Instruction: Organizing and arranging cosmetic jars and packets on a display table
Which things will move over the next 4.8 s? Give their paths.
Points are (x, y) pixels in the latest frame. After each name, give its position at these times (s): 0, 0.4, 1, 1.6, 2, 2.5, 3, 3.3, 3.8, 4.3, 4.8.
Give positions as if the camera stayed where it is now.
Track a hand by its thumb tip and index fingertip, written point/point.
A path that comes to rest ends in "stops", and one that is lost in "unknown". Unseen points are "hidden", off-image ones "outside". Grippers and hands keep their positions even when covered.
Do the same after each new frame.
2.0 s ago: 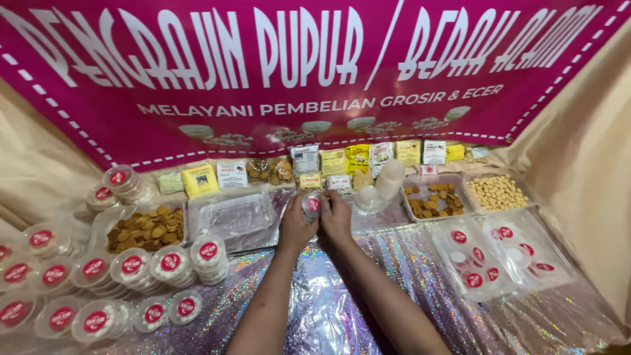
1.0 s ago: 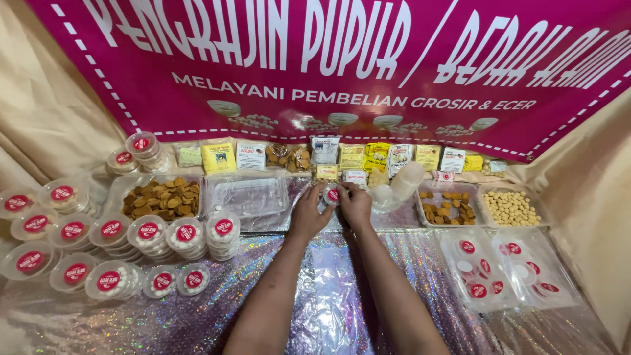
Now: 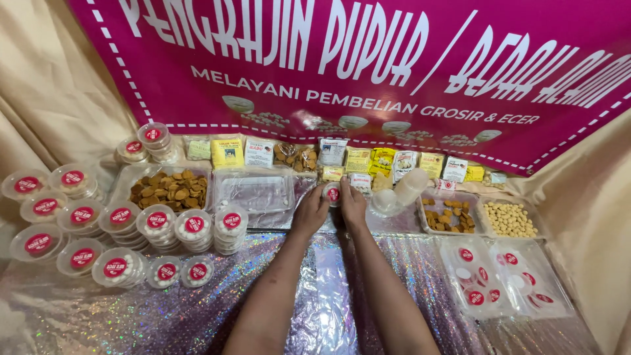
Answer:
small clear jar with red-labelled lid: (332, 194) (331, 202) (332, 201) (329, 194) (329, 193) (330, 199) (332, 201) (330, 207) (330, 207) (335, 201) (334, 198)
left hand: (328, 197)/(329, 185) (329, 190)/(329, 199) (326, 187)/(327, 202) (318, 185)/(320, 196) (317, 184)/(320, 198) (321, 187)/(322, 200) (324, 187)/(324, 204) (327, 181)/(331, 209) (324, 186)/(327, 202) stops
right hand: (341, 176)/(337, 186) (330, 182)/(331, 194) (335, 182)/(333, 201) (328, 192)/(327, 205) (323, 201)/(325, 206) (337, 185)/(334, 209) (329, 186)/(330, 211) (330, 189)/(336, 211) (326, 186)/(328, 210) (341, 184)/(337, 207) (342, 184)/(338, 206)

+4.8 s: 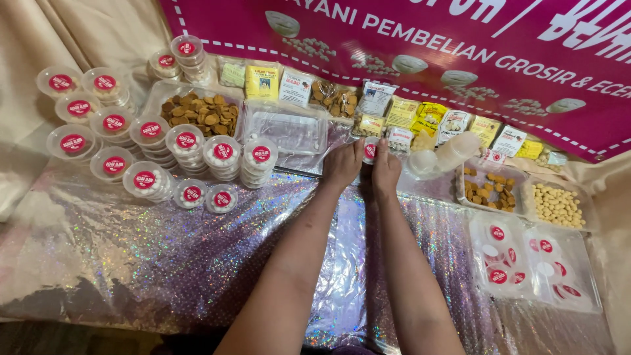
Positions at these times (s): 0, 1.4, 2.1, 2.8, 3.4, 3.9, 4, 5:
small clear jar with red-labelled lid: (370, 152) (362, 171) (259, 187) (204, 196) (201, 198) (187, 199) stops
left hand: (363, 140)/(359, 155) (352, 177)/(344, 177) (317, 249)/(315, 242) (33, 167)/(71, 145) (28, 182)/(66, 157) (37, 182)/(71, 159) (37, 182)/(71, 160) (51, 172)/(86, 153)
right hand: (382, 139)/(370, 162) (366, 155)/(364, 161) (269, 171)/(271, 183) (214, 187)/(220, 196) (218, 186)/(223, 186) (197, 234)/(202, 224) (195, 231)/(196, 224) (300, 212)/(303, 210)

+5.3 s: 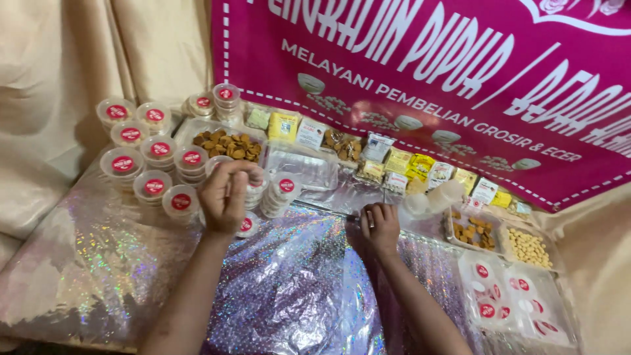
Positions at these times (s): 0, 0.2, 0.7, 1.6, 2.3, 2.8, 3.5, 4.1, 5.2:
small clear open plastic cup: hidden hidden (426, 202) (418, 205) (405, 191) (368, 192) (366, 189) stops
left hand: (244, 171)/(257, 169) (328, 182)/(332, 181) (404, 203)/(406, 197) (417, 218)/(421, 195) (407, 203)/(410, 171) (369, 199)/(366, 176) (367, 199)/(366, 172) (368, 198)/(365, 174) (325, 177)/(325, 177)
right hand: (364, 211)/(365, 209) (397, 211)/(400, 212) (423, 219)/(426, 217) (420, 219)/(424, 220) (421, 220)/(426, 219) (420, 222)/(425, 222) (421, 224)/(426, 221) (423, 224)/(427, 221) (378, 195)/(380, 194)

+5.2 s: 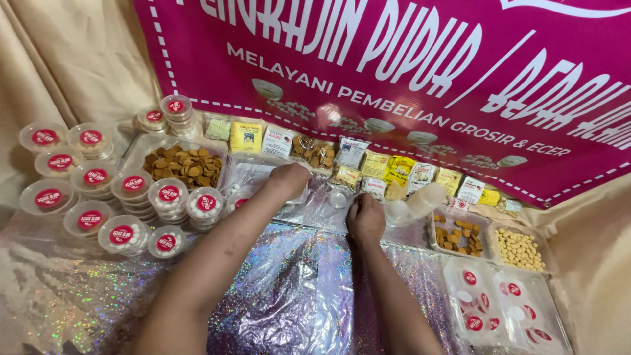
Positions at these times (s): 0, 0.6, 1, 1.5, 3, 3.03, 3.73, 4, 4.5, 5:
left hand: (298, 187)/(299, 187) (297, 186)/(297, 186) (295, 187)/(295, 185) (337, 196)/(333, 187) (285, 172)/(286, 172) (283, 171)/(284, 171) (241, 173)/(245, 171) (238, 172)/(241, 177) (239, 173)/(242, 180) (244, 169)/(245, 178)

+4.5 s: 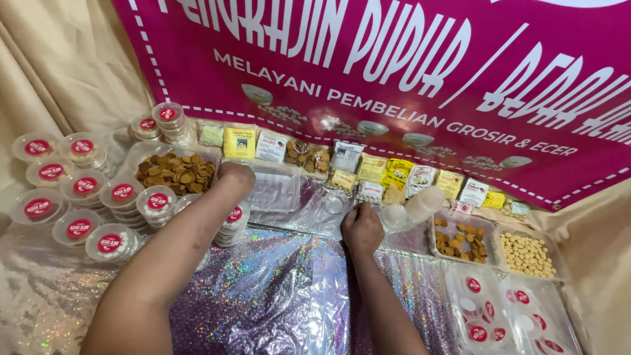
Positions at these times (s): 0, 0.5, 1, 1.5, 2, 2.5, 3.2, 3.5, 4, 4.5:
left hand: (237, 179)/(241, 186) (243, 175)/(244, 184) (246, 174)/(246, 183) (243, 177)/(245, 184) (294, 188)/(303, 183) (334, 200)/(338, 199) (331, 199)/(336, 199) (326, 192)/(330, 191) (266, 180)/(265, 173) (268, 190)/(250, 173)

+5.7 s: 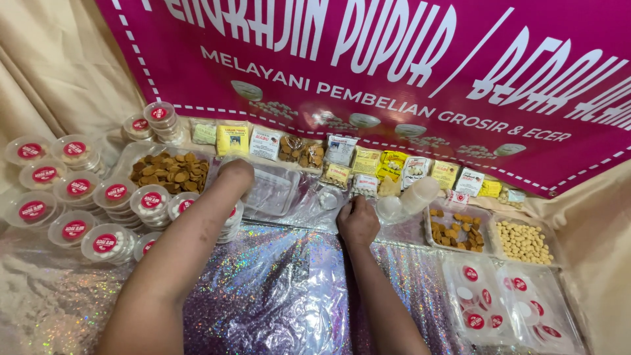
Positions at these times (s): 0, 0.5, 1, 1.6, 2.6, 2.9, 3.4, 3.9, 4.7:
left hand: (240, 189)/(242, 178) (248, 184)/(246, 179) (257, 177)/(254, 177) (255, 177)/(254, 178) (311, 185)/(308, 181) (332, 189)/(331, 189) (330, 193)/(330, 193) (331, 194)/(330, 193) (321, 185)/(320, 184)

